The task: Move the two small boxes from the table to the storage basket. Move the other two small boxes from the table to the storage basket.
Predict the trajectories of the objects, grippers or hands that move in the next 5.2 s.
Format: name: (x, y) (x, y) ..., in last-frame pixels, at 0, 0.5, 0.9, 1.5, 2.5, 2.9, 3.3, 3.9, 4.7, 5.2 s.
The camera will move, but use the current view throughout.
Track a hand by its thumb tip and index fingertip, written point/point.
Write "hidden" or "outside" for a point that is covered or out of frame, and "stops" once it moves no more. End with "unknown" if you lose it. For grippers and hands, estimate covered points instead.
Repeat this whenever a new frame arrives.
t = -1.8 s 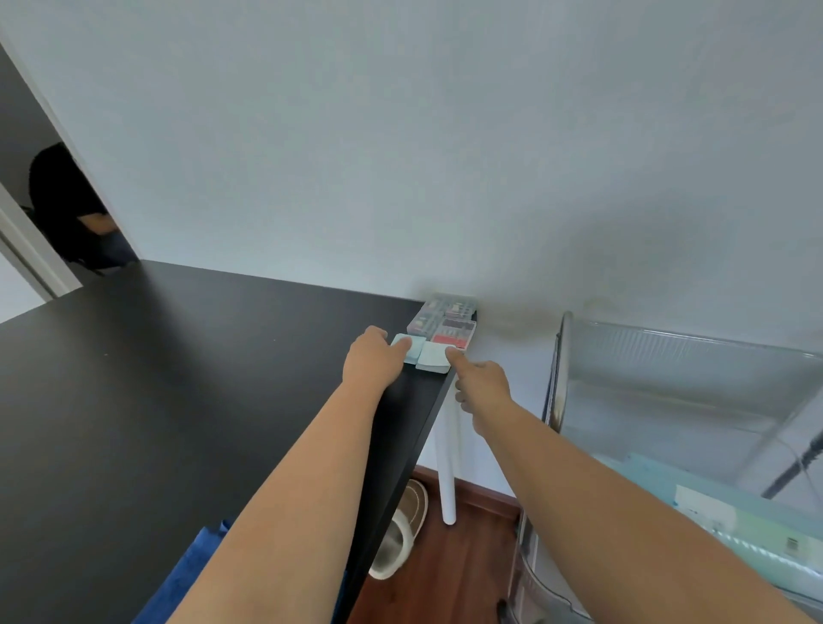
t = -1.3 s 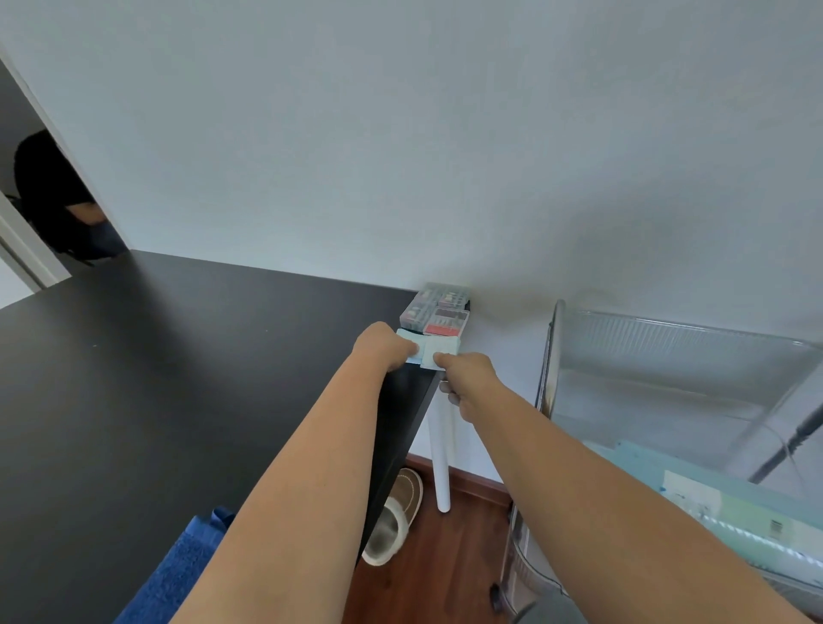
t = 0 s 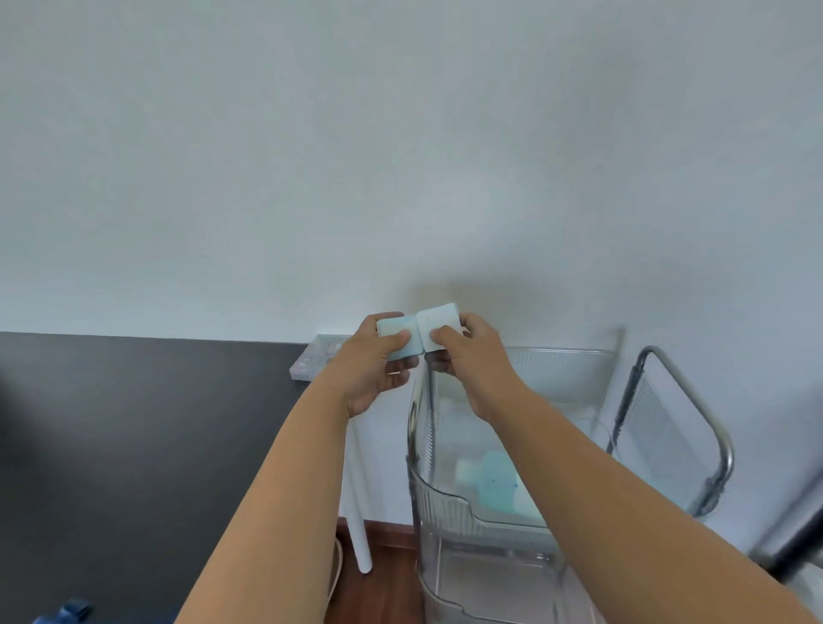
pale blue small box: (400, 336) (504, 339) (535, 349) (556, 412) stops
pale mint small box: (438, 325) (552, 340) (581, 350) (583, 412) (577, 420) (584, 417) hidden hidden (582, 412) (582, 412)
left hand: (407, 332)/(406, 318) (513, 335)/(506, 317) (542, 344)/(539, 328) (545, 413)/(541, 413) (553, 420)/(543, 415) (558, 419)/(551, 412) (551, 398)/(542, 382) (384, 296)/(394, 285) (316, 358)/(297, 371) (300, 370)/(276, 365)
right hand: (436, 333)/(433, 323) (534, 337)/(527, 332) (574, 348)/(565, 349) (594, 404)/(594, 408) (589, 424)/(576, 408) (594, 424)/(587, 411) (594, 403)/(578, 390) (466, 317)/(440, 314) (345, 346)/(350, 349) (341, 347)/(349, 354)

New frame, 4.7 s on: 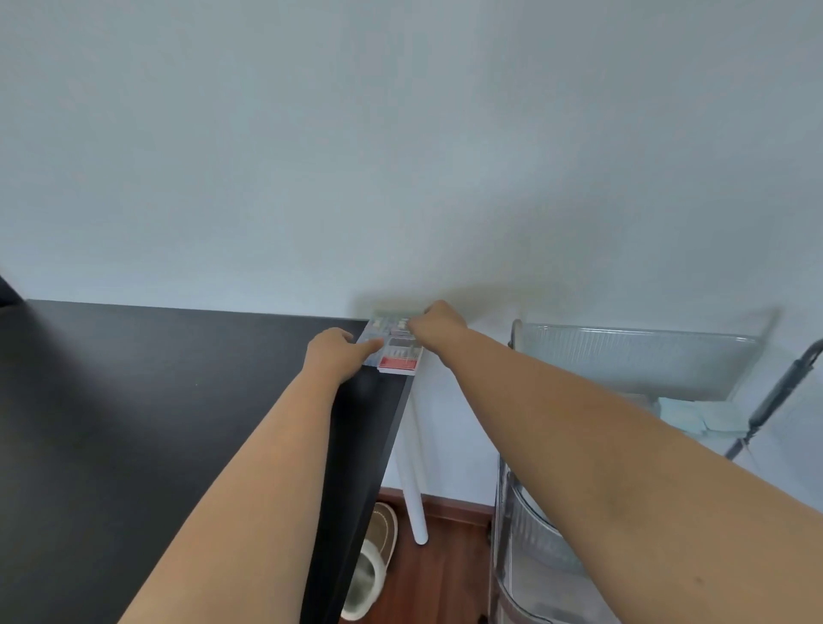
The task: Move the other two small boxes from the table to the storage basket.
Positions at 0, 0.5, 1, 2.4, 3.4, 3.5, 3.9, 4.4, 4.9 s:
small clear plastic box: (372, 345) (355, 340) (363, 315) (610, 429) (635, 413) stops
small clear plastic box: (406, 325) (409, 326) (426, 291) (649, 439) (653, 417) stops
left hand: (379, 339)/(358, 353) (362, 353)/(334, 345) (370, 322)/(352, 316) (595, 408)/(595, 406) (638, 432)/(625, 395) (637, 429)/(628, 396) (638, 429)/(631, 398) (640, 424)/(635, 399) (642, 422)/(640, 399)
right hand: (413, 325)/(419, 328) (407, 325)/(418, 334) (418, 295)/(433, 308) (656, 430)/(665, 422) (671, 436)/(660, 393) (678, 438)/(665, 396) (692, 428)/(671, 401) (696, 429)/(668, 385) (691, 430)/(658, 384)

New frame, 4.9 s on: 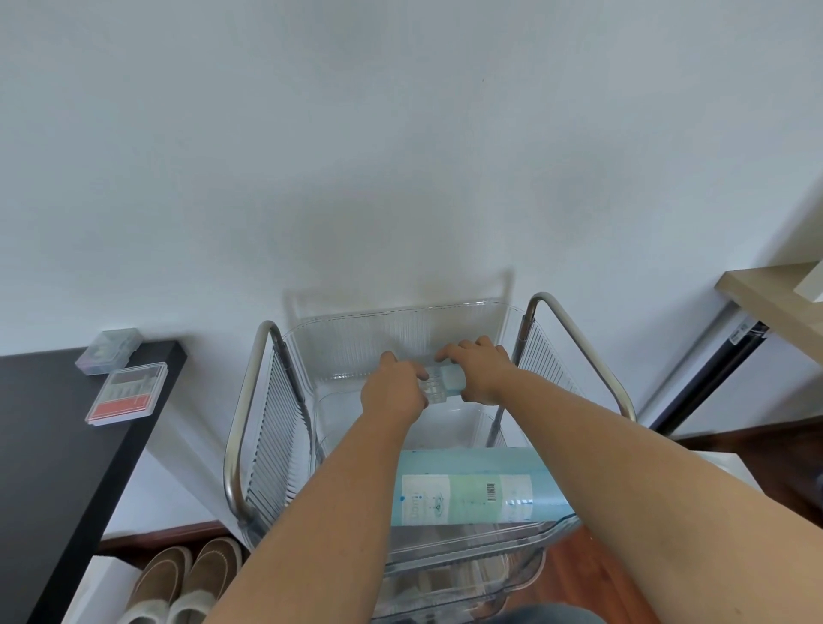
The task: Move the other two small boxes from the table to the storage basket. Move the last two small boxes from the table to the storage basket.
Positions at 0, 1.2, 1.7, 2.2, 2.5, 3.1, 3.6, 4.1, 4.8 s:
small clear plastic box: (423, 386) (402, 389) (402, 389) (402, 389) (402, 389) (402, 389) (402, 389) hidden hidden
small clear plastic box: (109, 350) (109, 350) (109, 350) (106, 349) (102, 348) (203, 289) (377, 380) (372, 386) (379, 388)
small box with red label: (127, 394) (127, 394) (127, 394) (128, 392) (134, 390) (279, 302) (432, 376) (415, 376) (411, 376)
left hand: (424, 395)/(423, 372) (363, 341)/(376, 314) (44, 349)/(56, 330) (106, 357)/(89, 362) (106, 354)/(80, 361) (195, 310)/(179, 288) (379, 387)/(354, 353) (375, 402)/(363, 392) (382, 410)/(371, 390)
right hand: (465, 391)/(438, 354) (415, 345)/(408, 319) (212, 346)/(199, 328) (137, 425)/(140, 374) (148, 419)/(139, 373) (290, 340)/(275, 294) (435, 398)/(431, 367) (408, 393)/(430, 367) (427, 388)/(418, 370)

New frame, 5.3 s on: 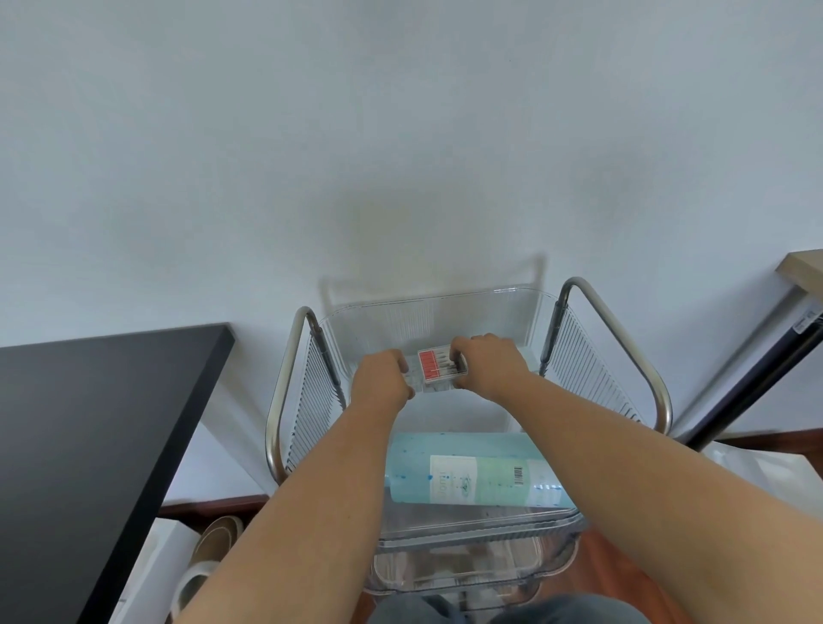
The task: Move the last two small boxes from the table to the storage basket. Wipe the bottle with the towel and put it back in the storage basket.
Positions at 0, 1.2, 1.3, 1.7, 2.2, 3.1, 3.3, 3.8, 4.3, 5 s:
small clear plastic box: (411, 373) hidden hidden hidden hidden hidden hidden (409, 400) hidden hidden
bottle of blue-green liquid: (476, 471) (476, 471) (476, 471) (476, 471) (476, 471) (476, 471) (476, 471) (476, 471) (485, 455) (496, 449)
dark blue towel: hidden outside outside outside outside outside (502, 533) (513, 477) (463, 473) (468, 440)
left hand: (413, 393)/(405, 370) (221, 490)/(214, 457) (116, 588)/(112, 546) outside outside (281, 502)/(278, 474) (363, 434)/(369, 410) (358, 458)/(362, 470) (381, 410)/(384, 422) (464, 333)/(422, 352)
right hand: (452, 377)/(455, 359) (321, 429)/(311, 417) (239, 493)/(223, 486) outside outside (304, 588)/(320, 576) (462, 420)/(505, 464) (397, 452)/(417, 454) (438, 434)/(443, 392) (492, 395)/(489, 337)

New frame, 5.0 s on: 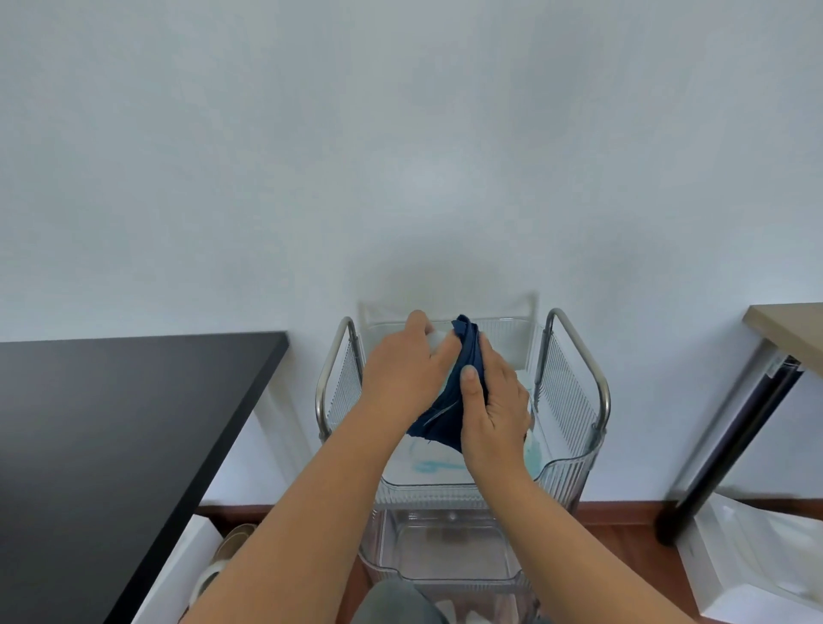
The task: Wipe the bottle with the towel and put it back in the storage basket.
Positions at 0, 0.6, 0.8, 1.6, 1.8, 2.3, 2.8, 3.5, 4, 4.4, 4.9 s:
bottle of blue-green liquid: (473, 405) (487, 410) (494, 414) (465, 417) (452, 431) (439, 413) (444, 421) (445, 419) (444, 426) (452, 424) (458, 427)
dark blue towel: (453, 392) (504, 391) (494, 391) (489, 391) (467, 405) (475, 389) (484, 394) (487, 386) (479, 414) (491, 390) (502, 377)
left hand: (456, 326)/(429, 341) (473, 338)/(461, 328) (466, 331)/(466, 308) (450, 336)/(470, 317) (452, 331)/(459, 313) (441, 331)/(435, 310) (431, 335)/(451, 321) (445, 349)/(451, 328) (457, 348)/(456, 331) (448, 351)/(449, 335) (480, 336)/(476, 317)
right hand: (472, 367)/(476, 334) (472, 335)/(455, 342) (480, 342)/(463, 324) (480, 340)/(469, 325) (465, 355)/(462, 329) (455, 340)/(442, 329) (463, 345)/(452, 331) (446, 337)/(436, 324) (467, 360)/(466, 339) (438, 336)/(425, 329) (506, 332)/(494, 315)

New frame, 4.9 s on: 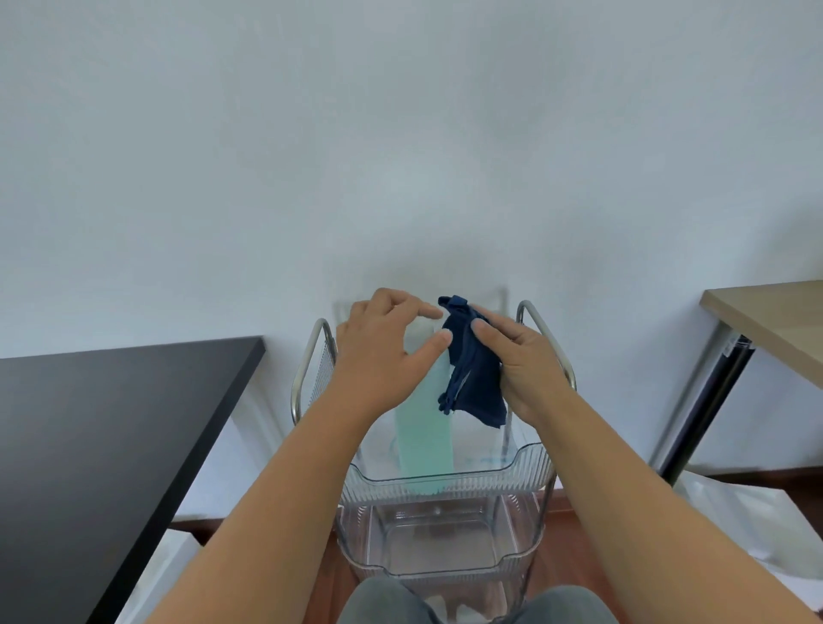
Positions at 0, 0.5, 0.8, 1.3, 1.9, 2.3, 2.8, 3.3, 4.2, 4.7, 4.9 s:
bottle of blue-green liquid: (423, 412) (425, 414) (429, 415) (430, 430) (427, 425) (426, 430) (424, 408) (420, 410) (407, 403) stops
dark blue towel: (472, 367) (477, 393) (495, 414) (486, 461) (487, 459) (490, 419) (512, 367) (471, 404) (439, 425) (435, 425) (432, 427)
left hand: (447, 328)/(443, 310) (460, 324)/(475, 320) (509, 324)/(500, 309) (476, 343)/(483, 336) (452, 342)/(454, 334) (481, 357)/(469, 333) (491, 273)/(498, 275) (441, 303)/(450, 297) (429, 336)/(441, 315) (431, 334)/(436, 314) (439, 338)/(423, 317)
right hand: (472, 322)/(461, 308) (501, 354)/(496, 334) (507, 357)/(503, 326) (492, 423)/(492, 407) (474, 412)/(488, 408) (491, 354)/(483, 359) (525, 294)/(516, 280) (457, 325)/(442, 332) (439, 348)/(434, 341) (434, 356)/(428, 342) (431, 355)/(424, 343)

